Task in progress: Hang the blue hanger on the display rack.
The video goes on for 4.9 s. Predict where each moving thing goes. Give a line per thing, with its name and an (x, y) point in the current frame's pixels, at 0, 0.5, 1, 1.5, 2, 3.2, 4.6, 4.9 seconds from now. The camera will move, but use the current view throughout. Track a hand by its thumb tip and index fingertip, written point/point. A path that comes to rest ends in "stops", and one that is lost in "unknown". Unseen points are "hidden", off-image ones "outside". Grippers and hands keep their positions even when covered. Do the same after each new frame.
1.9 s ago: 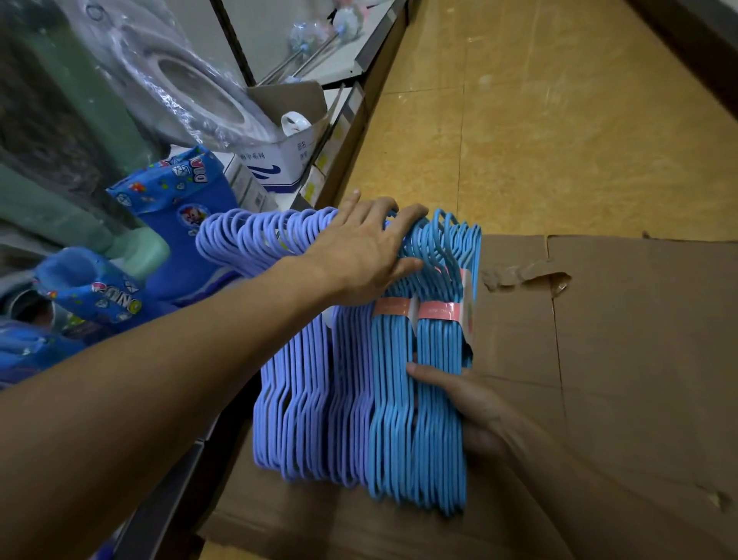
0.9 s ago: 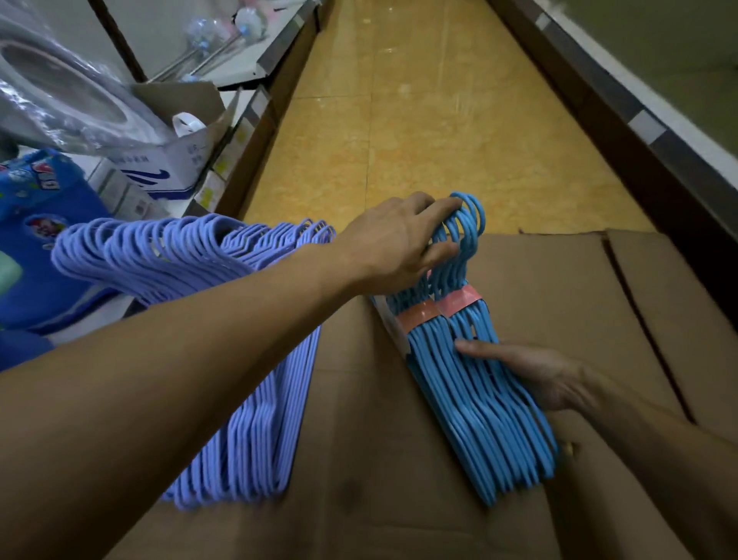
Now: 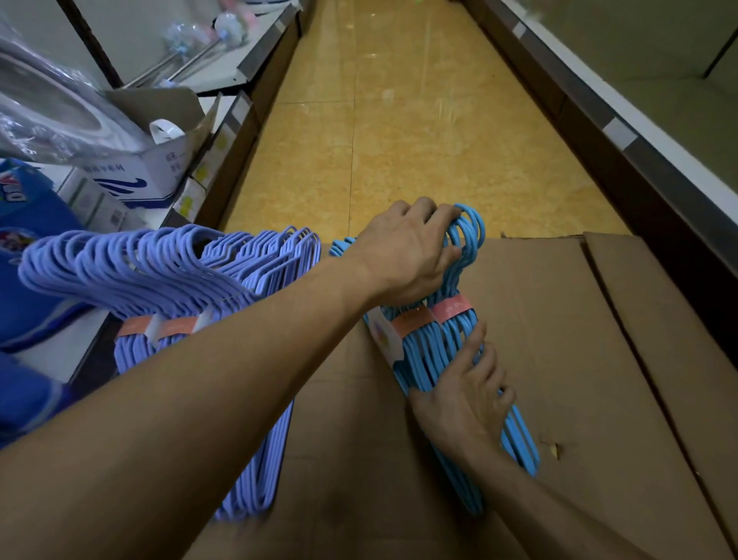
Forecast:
bundle of blue hangers: (436, 341) (442, 333) (449, 334) (415, 303) (412, 277) hidden hidden hidden
left hand: (458, 243)/(453, 205) (443, 234)/(426, 193) (356, 288)/(328, 280) (335, 235)/(344, 248) (292, 218)/(301, 235) unknown
right hand: (403, 380)/(488, 320) (443, 388)/(490, 326) (483, 391)/(515, 312) (476, 367)/(474, 299) (479, 324)/(468, 284) unknown

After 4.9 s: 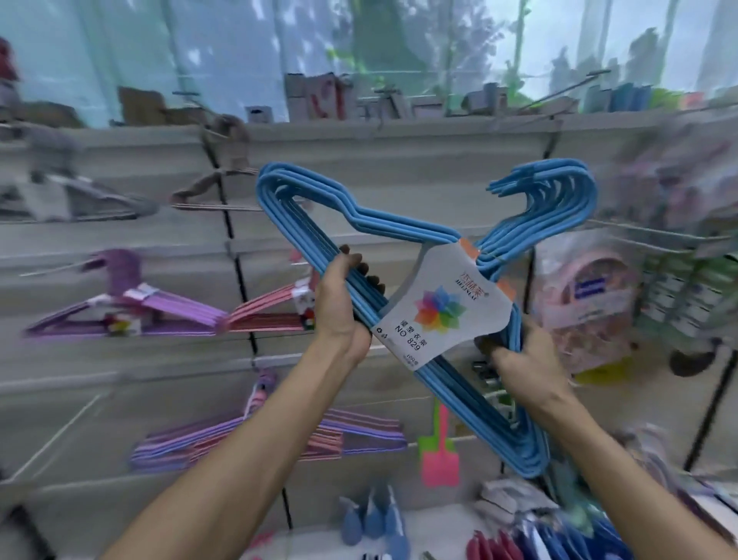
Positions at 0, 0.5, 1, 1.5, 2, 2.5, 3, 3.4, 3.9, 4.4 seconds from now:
bundle of blue hangers: (444, 305) (115, 313) outside outside outside outside outside outside outside outside
left hand: (363, 259)/(360, 262) (35, 269)/(39, 280) outside outside outside outside outside outside outside outside
right hand: (479, 338)/(478, 318) (213, 336)/(205, 310) outside outside outside outside outside outside outside outside

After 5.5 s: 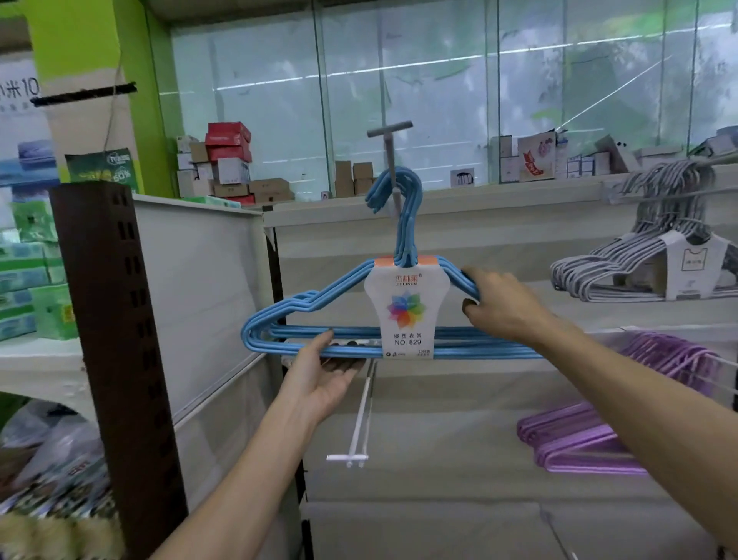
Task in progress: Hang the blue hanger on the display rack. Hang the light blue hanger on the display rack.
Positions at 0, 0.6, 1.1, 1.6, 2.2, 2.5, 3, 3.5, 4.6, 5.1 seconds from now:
bundle of blue hangers: (407, 307) (430, 323) (605, 346) hidden hidden hidden hidden hidden hidden hidden
left hand: (339, 334)/(344, 334) (321, 348)/(329, 345) (671, 405)/(706, 407) unknown
right hand: (471, 304)/(465, 290) (507, 328)/(496, 298) outside unknown

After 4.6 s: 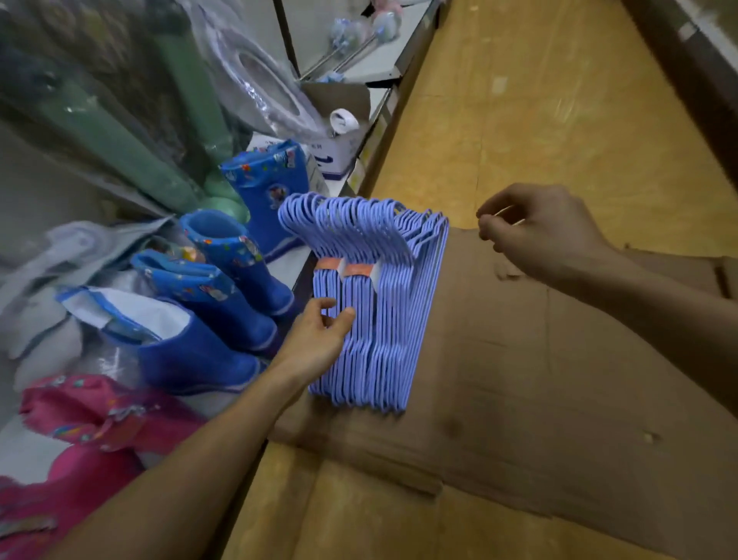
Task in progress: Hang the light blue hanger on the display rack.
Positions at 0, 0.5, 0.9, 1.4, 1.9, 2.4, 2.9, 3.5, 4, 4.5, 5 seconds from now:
bundle of light lavender-blue hangers: (371, 294) (368, 295) (365, 296) (394, 302) (443, 355) (451, 367) (449, 374) (457, 359) (460, 342) outside hidden
left hand: (355, 304)/(336, 303) (368, 329)/(323, 300) (357, 346)/(326, 318) (384, 364)/(356, 320) (461, 435)/(420, 378) (445, 404)/(433, 384) (455, 401)/(441, 382) (458, 388)/(450, 358) (463, 373)/(445, 333) unknown
right hand: (487, 215)/(476, 219) (414, 269)/(428, 276) (383, 297)/(395, 303) (405, 301)/(411, 291) (468, 349)/(460, 337) (478, 363)/(469, 353) (473, 379)/(465, 369) (475, 356)/(467, 343) (475, 325)/(466, 318) unknown

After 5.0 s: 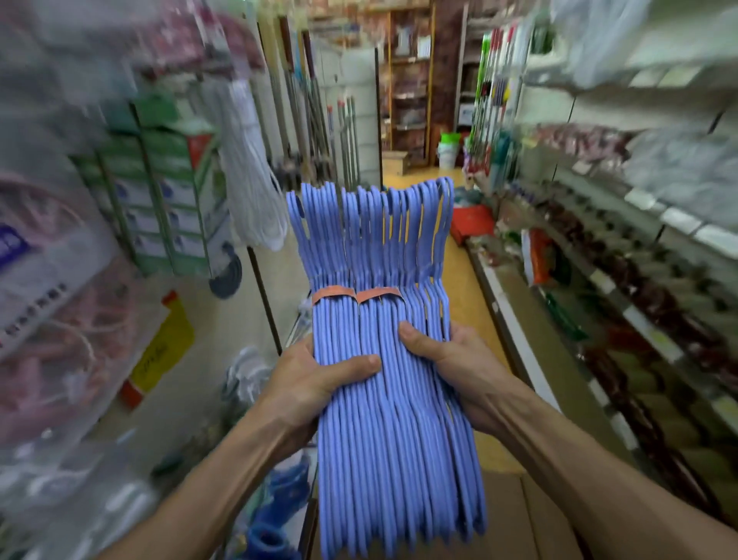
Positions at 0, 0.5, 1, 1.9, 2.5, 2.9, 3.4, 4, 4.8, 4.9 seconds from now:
bundle of light lavender-blue hangers: (383, 352) (395, 219) hidden hidden hidden hidden hidden hidden hidden hidden
left hand: (379, 367)/(365, 340) (400, 230)/(366, 179) unknown
right hand: (396, 327)/(397, 324) (416, 157)/(408, 178) unknown

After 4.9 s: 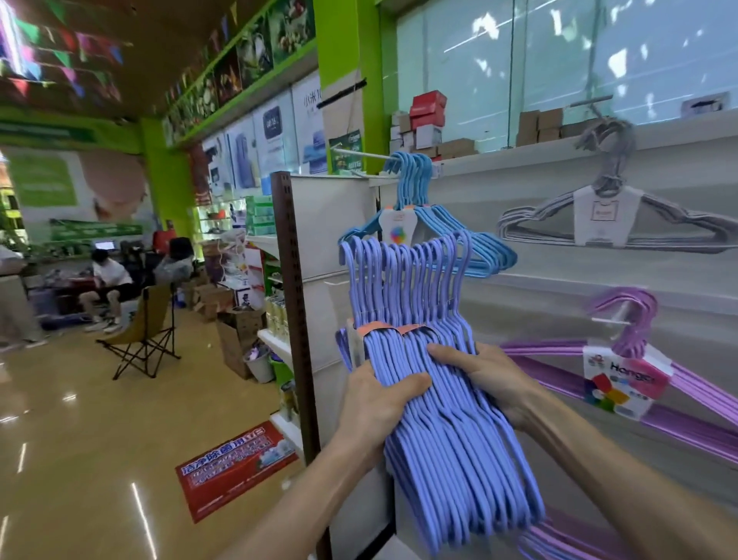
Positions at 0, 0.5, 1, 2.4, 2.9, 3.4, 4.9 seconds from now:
bundle of light lavender-blue hangers: (421, 372) (407, 342) (383, 334) (370, 335) (386, 333) (385, 339) (367, 341)
left hand: (427, 378)/(418, 359) (416, 345)/(405, 333) (401, 336)/(393, 326) (395, 336)/(383, 322) (409, 331)/(397, 321) (414, 343)/(404, 340) (349, 341)/(362, 310)
right hand: (426, 351)/(426, 353) (413, 330)/(410, 335) (397, 325)/(399, 329) (385, 329)/(389, 331) (406, 324)/(405, 328) (399, 315)/(408, 340) (385, 360)/(383, 318)

